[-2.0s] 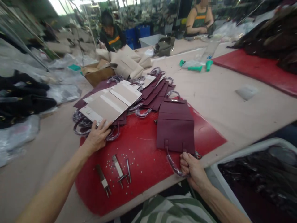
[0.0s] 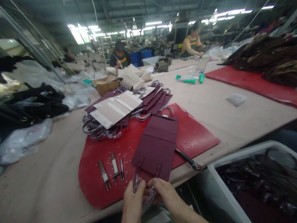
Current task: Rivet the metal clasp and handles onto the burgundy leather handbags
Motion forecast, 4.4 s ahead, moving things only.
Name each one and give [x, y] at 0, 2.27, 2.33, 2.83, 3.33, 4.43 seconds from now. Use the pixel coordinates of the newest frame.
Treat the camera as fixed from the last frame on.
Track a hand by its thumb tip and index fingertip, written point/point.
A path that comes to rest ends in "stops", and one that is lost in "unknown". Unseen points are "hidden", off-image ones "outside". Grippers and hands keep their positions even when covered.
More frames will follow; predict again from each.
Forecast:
burgundy leather handbag with metal clasp: [157, 146] [143, 171] [143, 169] [146, 160] outside [140, 197]
left hand: [145, 178]/[142, 181] [122, 216]/[123, 221] [123, 215]/[123, 221] [129, 204]/[130, 205] unknown
right hand: [153, 179]/[149, 191] [155, 114]/[157, 116] [152, 113]/[154, 114] [144, 120]/[146, 115] [133, 179]/[134, 178] [131, 168]/[134, 168]

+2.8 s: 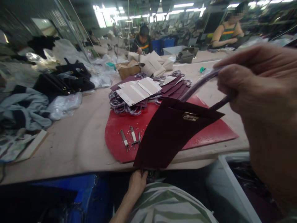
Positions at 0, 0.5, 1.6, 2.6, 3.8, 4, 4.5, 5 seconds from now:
burgundy leather handbag with metal clasp: [173, 131] [174, 170] [167, 157] [160, 152] [148, 154] [149, 154] [150, 150] [156, 151]
right hand: [213, 69]/[214, 67] [170, 136]/[170, 136] [159, 135]/[161, 136] [143, 125]/[147, 124] [152, 157]/[151, 140] [153, 157]/[152, 141] [147, 155]/[148, 142] [147, 154]/[149, 141]

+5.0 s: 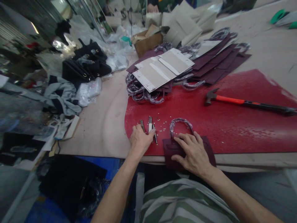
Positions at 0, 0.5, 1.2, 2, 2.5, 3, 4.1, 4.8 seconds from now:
flat metal punch with crossbar guide: [150, 125] [146, 121] [143, 120] [157, 144] [160, 149] [161, 149] [159, 148] [171, 149]
left hand: [151, 130]/[142, 127] [147, 124]/[144, 121] [144, 124]/[143, 128] [164, 147]/[162, 143] [166, 149]/[166, 146] [167, 150]/[167, 147] [165, 150]/[168, 147] [170, 149]/[174, 146]

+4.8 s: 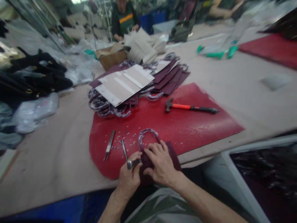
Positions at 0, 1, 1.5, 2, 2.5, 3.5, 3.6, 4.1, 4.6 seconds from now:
burgundy leather handbag with metal clasp: [155, 161] [155, 164] [160, 167] [160, 167] [160, 167] [159, 166] [159, 165] [157, 163] [156, 160]
claw hammer with orange and black handle: [190, 108] [190, 108] [192, 107] [192, 132] [176, 162] [194, 136] stops
flat metal punch with crossbar guide: [135, 163] [129, 161] [135, 162] [138, 156] [139, 157] [135, 158] [135, 159] [129, 165] [159, 157]
left hand: [139, 161]/[142, 156] [137, 160]/[139, 156] [139, 161]/[141, 156] [140, 160]/[143, 155] [141, 159]/[143, 156] [139, 160]/[141, 155] [139, 160]/[141, 155] [138, 163]/[139, 160] [166, 155]/[167, 151]
right hand: [144, 171]/[145, 150] [148, 166]/[144, 150] [195, 105]/[195, 103] [185, 128]/[188, 131] [179, 173]/[187, 176] [169, 159]/[165, 141] [167, 160]/[164, 142] [167, 159]/[167, 141] [167, 159]/[168, 142]

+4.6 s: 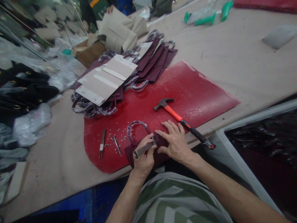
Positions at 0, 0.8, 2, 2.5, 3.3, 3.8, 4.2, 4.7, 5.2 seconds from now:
claw hammer with orange and black handle: [182, 121] [182, 121] [182, 121] [182, 121] [182, 121] [182, 121] [181, 121] [188, 133] [271, 129]
flat metal punch with crossbar guide: [145, 149] [147, 153] [149, 143] [148, 151] [148, 156] [149, 147] [152, 142] [154, 138] [156, 137]
left hand: [153, 145]/[153, 141] [153, 145]/[155, 142] [155, 141]/[157, 137] [154, 144]/[156, 141] [155, 147]/[157, 143] [155, 143]/[157, 139] [156, 142]/[157, 138] [156, 142]/[159, 139] [157, 142]/[159, 141]
right hand: [158, 148]/[156, 131] [159, 146]/[157, 131] [159, 145]/[157, 131] [160, 144]/[158, 130] [160, 146]/[157, 133] [158, 147]/[156, 133] [177, 128]/[175, 119] [173, 122]/[180, 129] [224, 154]/[222, 152]

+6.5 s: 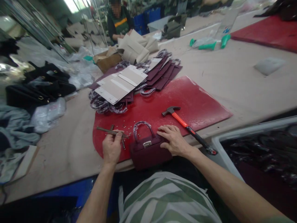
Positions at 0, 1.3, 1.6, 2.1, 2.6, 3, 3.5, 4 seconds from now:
flat metal punch with crossbar guide: [110, 131] [83, 153] stops
left hand: [120, 133]/[121, 132] [114, 147]/[116, 145] [145, 151]/[144, 143] [139, 147]/[141, 146] [133, 141]/[133, 142] [131, 142]/[133, 137] [143, 149]/[136, 136] [147, 156]/[140, 141]
right hand: [161, 144]/[156, 133] [158, 142]/[156, 133] [158, 143]/[155, 132] [156, 141]/[156, 141] [158, 134]/[154, 129] [155, 135]/[151, 127] [152, 144]/[149, 133] [150, 150]/[148, 138]

